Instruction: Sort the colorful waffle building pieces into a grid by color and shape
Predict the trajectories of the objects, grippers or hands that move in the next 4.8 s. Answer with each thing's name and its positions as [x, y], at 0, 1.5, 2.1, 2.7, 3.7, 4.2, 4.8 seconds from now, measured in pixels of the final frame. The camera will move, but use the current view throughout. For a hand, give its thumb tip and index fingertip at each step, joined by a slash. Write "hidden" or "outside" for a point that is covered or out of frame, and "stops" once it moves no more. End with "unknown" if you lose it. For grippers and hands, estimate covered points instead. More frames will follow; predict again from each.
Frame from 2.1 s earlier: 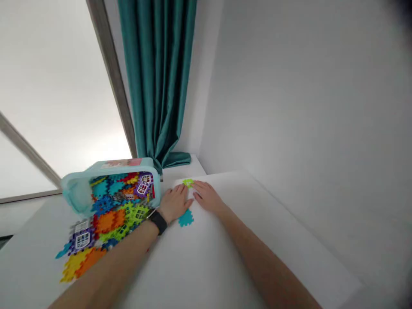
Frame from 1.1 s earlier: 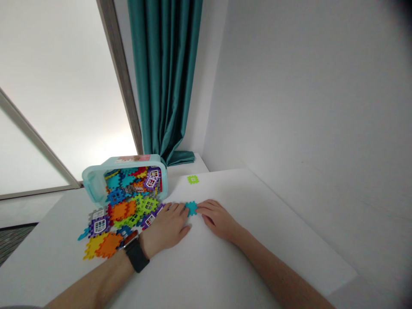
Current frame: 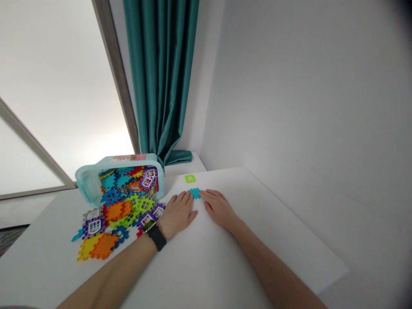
teal solid waffle piece: [196, 193] [188, 198] stops
red waffle piece with cutout center: [140, 233] [140, 233] [140, 233] [140, 233] [137, 242] [142, 235] [129, 232]
left hand: [196, 211]/[194, 197] [110, 220]/[119, 215] [97, 249]/[105, 237] [130, 248]/[136, 236] [135, 254]/[132, 241] [132, 249]/[132, 224] [123, 247]/[119, 227]
right hand: [206, 203]/[198, 195] [159, 217]/[150, 215] [151, 223]/[144, 221] [145, 242]/[140, 241] [145, 244]/[133, 245] [142, 232]/[144, 222] [138, 243]/[131, 227]

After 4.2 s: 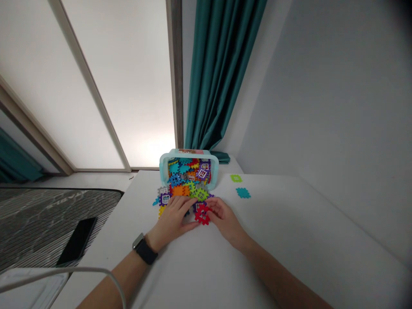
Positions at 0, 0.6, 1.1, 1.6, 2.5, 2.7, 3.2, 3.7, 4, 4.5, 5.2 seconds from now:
red waffle piece with cutout center: [203, 215] [197, 208] [197, 208] [195, 207] [204, 209] [204, 210] [202, 209] stops
left hand: [199, 222]/[198, 202] [195, 218]/[191, 202] [195, 217]/[191, 202] [195, 216]/[191, 202] [197, 210]/[196, 219] [197, 211]/[194, 220] [196, 211]/[195, 210] [190, 213]/[195, 213] [197, 221]/[196, 206] [196, 220]/[195, 203] [199, 220]/[197, 202]
right hand: [205, 211]/[205, 205] [206, 218]/[202, 203] [207, 218]/[201, 212] [207, 218]/[201, 215] [210, 206]/[206, 202] [210, 205]/[207, 206] [210, 205]/[210, 213] [206, 213]/[204, 209] [206, 216]/[204, 211] [207, 220]/[201, 213] [206, 221]/[201, 206]

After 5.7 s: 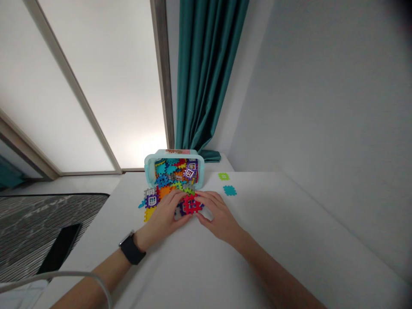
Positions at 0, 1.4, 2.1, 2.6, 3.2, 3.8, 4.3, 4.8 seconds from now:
red waffle piece with cutout center: [192, 204] [251, 201] [238, 177] stops
left hand: [190, 214]/[189, 198] [228, 209]/[227, 200] [227, 203]/[225, 202] [226, 204]/[225, 201] [226, 204]/[225, 201] [227, 203]/[225, 202] [203, 198]/[202, 198] [172, 212]/[177, 201]
right hand: [198, 213]/[193, 200] [256, 219]/[249, 204] [241, 187]/[236, 178] [240, 187]/[235, 178] [241, 186]/[235, 178] [242, 189]/[236, 179] [219, 205]/[211, 195] [191, 212]/[183, 204]

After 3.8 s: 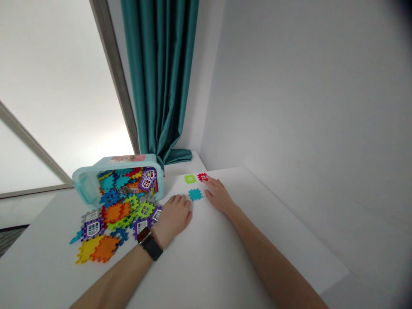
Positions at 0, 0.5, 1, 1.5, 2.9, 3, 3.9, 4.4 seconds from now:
purple piece with white window: [142, 227] [142, 227] [142, 227] [142, 227] [145, 234] [138, 237] [123, 241] [124, 240]
left hand: [190, 212]/[189, 210] [159, 214]/[159, 213] [119, 240]/[127, 223] [123, 245]/[131, 228] [129, 242]/[135, 236] [122, 238]/[130, 236] [117, 237]/[127, 229] [122, 253]/[122, 225]
right hand: [207, 191]/[201, 181] [180, 216]/[171, 206] [146, 233]/[136, 224] [147, 237]/[137, 231] [143, 231]/[144, 230] [140, 230]/[146, 230] [133, 249]/[128, 242] [136, 247]/[130, 237]

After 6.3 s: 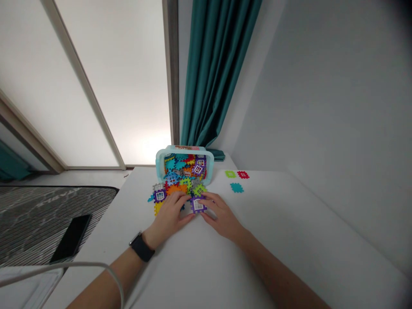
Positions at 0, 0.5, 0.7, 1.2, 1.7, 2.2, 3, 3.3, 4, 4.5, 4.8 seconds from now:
purple piece with white window: [198, 204] [227, 215] [241, 216] [246, 206] stops
orange solid waffle piece: hidden [173, 208] [173, 208] [173, 208] [173, 208] [173, 208] [173, 208] [172, 208] [172, 209] [177, 206] [183, 208]
left hand: [194, 214]/[192, 200] [219, 235]/[227, 218] [236, 239]/[242, 221] [245, 229]/[246, 211] [245, 230]/[246, 213] [245, 229]/[246, 213] [225, 217]/[229, 206] [188, 200]/[191, 195] [169, 218]/[172, 202] [171, 214]/[173, 200] [180, 214]/[180, 202]
right hand: [203, 213]/[197, 203] [231, 223]/[227, 214] [244, 224]/[240, 218] [253, 213]/[247, 209] [252, 212]/[246, 209] [253, 213]/[246, 208] [249, 215]/[241, 209] [221, 211]/[214, 207] [191, 219]/[182, 212] [192, 218]/[184, 209] [196, 212]/[187, 206]

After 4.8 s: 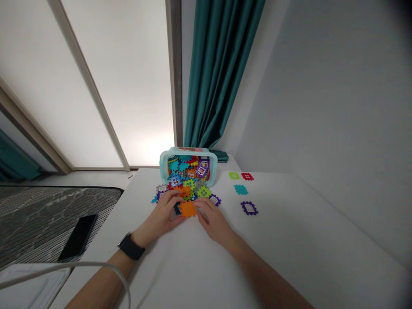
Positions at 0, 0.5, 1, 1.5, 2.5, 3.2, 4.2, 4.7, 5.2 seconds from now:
orange solid waffle piece: [187, 209] [192, 209] [199, 201] [195, 201] [194, 204] [194, 204] [193, 204] [200, 204] [195, 205]
left hand: [184, 216]/[184, 204] [187, 216]/[189, 205] [195, 214]/[194, 194] [192, 209]/[190, 195] [192, 213]/[190, 198] [192, 213]/[191, 198] [191, 213]/[191, 198] [195, 216]/[195, 200] [190, 213]/[190, 198]
right hand: [200, 213]/[191, 207] [201, 211]/[194, 209] [205, 201]/[203, 198] [206, 206]/[202, 194] [203, 211]/[197, 203] [204, 212]/[198, 201] [201, 211]/[199, 196] [204, 202]/[209, 204] [202, 206]/[196, 197]

